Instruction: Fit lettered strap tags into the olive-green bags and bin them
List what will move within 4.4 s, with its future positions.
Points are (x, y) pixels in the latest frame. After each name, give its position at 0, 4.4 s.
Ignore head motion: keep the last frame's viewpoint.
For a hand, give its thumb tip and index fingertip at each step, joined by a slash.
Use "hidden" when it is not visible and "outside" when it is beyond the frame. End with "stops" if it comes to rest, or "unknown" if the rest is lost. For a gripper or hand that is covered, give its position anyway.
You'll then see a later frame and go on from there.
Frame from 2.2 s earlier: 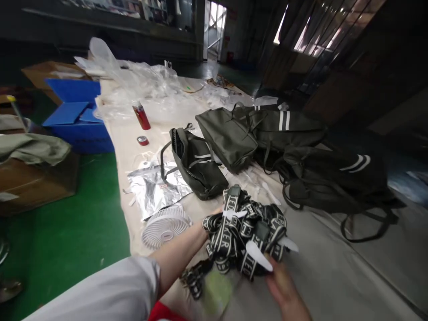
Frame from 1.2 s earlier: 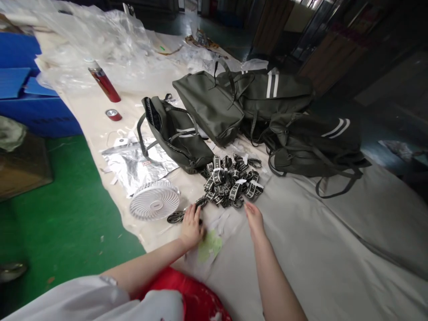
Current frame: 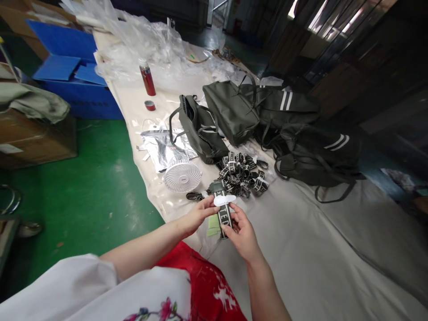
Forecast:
folded lettered strap with white tie: (225, 217) (258, 258)
left hand: (221, 209)/(223, 204) (214, 145)/(206, 133)
right hand: (223, 226)/(229, 204) (278, 248)/(274, 244)

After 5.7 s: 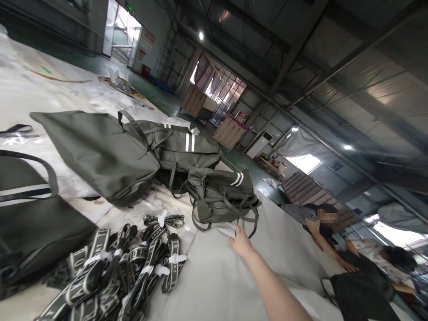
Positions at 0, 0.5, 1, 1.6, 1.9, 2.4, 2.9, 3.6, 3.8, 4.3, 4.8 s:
olive-green bag with white stripes: (223, 193) (224, 194) (285, 320) outside outside hidden outside outside outside stops
right hand: (228, 234)/(231, 227) (234, 199)/(234, 201) (317, 320)/(299, 305) unknown

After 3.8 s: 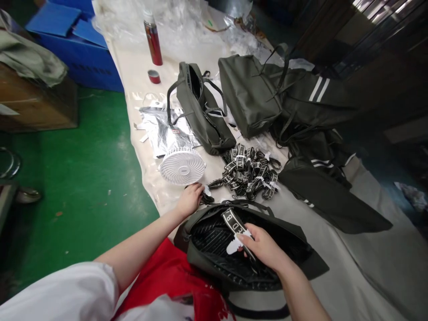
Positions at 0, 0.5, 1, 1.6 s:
folded lettered strap with white tie: (205, 194) (214, 188) (230, 220) (231, 226)
folded lettered strap with white tie: (239, 234) (249, 233) (264, 237) (267, 237)
left hand: (203, 195)/(207, 188) (215, 189)/(221, 183) (239, 222)/(246, 215) (235, 237)/(242, 222)
right hand: (238, 235)/(239, 239) (249, 243)/(246, 234) (261, 243)/(257, 226) (264, 245)/(261, 226)

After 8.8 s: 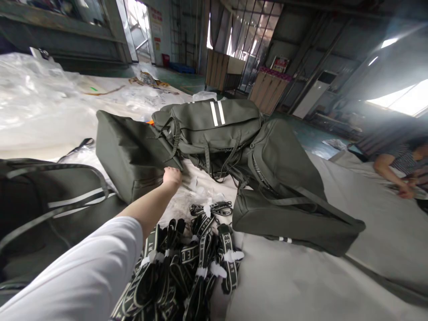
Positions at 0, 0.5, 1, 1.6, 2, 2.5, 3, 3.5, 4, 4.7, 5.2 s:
olive-green bag with white stripes: (136, 156) (94, 152) hidden hidden hidden hidden hidden hidden hidden hidden hidden
left hand: (178, 175)/(177, 172) (101, 98)/(96, 107) unknown

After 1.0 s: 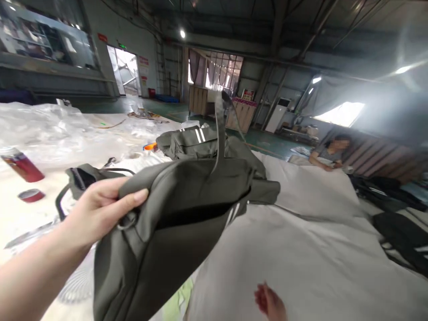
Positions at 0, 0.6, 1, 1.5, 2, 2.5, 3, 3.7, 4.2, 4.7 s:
olive-green bag with white stripes: (177, 227) outside outside outside outside outside outside outside outside outside
left hand: (145, 190)/(156, 181) (183, 293)/(189, 273) (202, 277)/(199, 287) (240, 293)/(247, 285) (253, 307)/(242, 304) (213, 293)/(214, 290) (207, 302)/(207, 294) (154, 302)/(156, 294) (212, 294)/(205, 296) (211, 262)/(204, 264)
right hand: (265, 281)/(260, 284) (274, 306)/(278, 288) outside outside/(266, 303) outside outside outside outside outside outside

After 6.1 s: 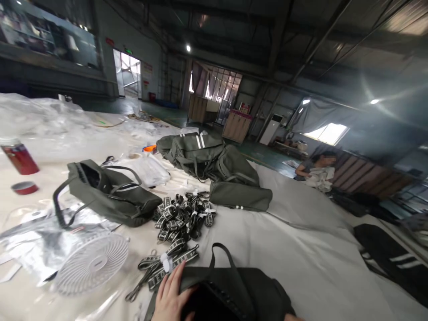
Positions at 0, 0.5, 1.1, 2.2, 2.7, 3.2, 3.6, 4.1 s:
olive-green bag with white stripes: (224, 296) (225, 300) (219, 319) (224, 318) (221, 320) outside outside outside

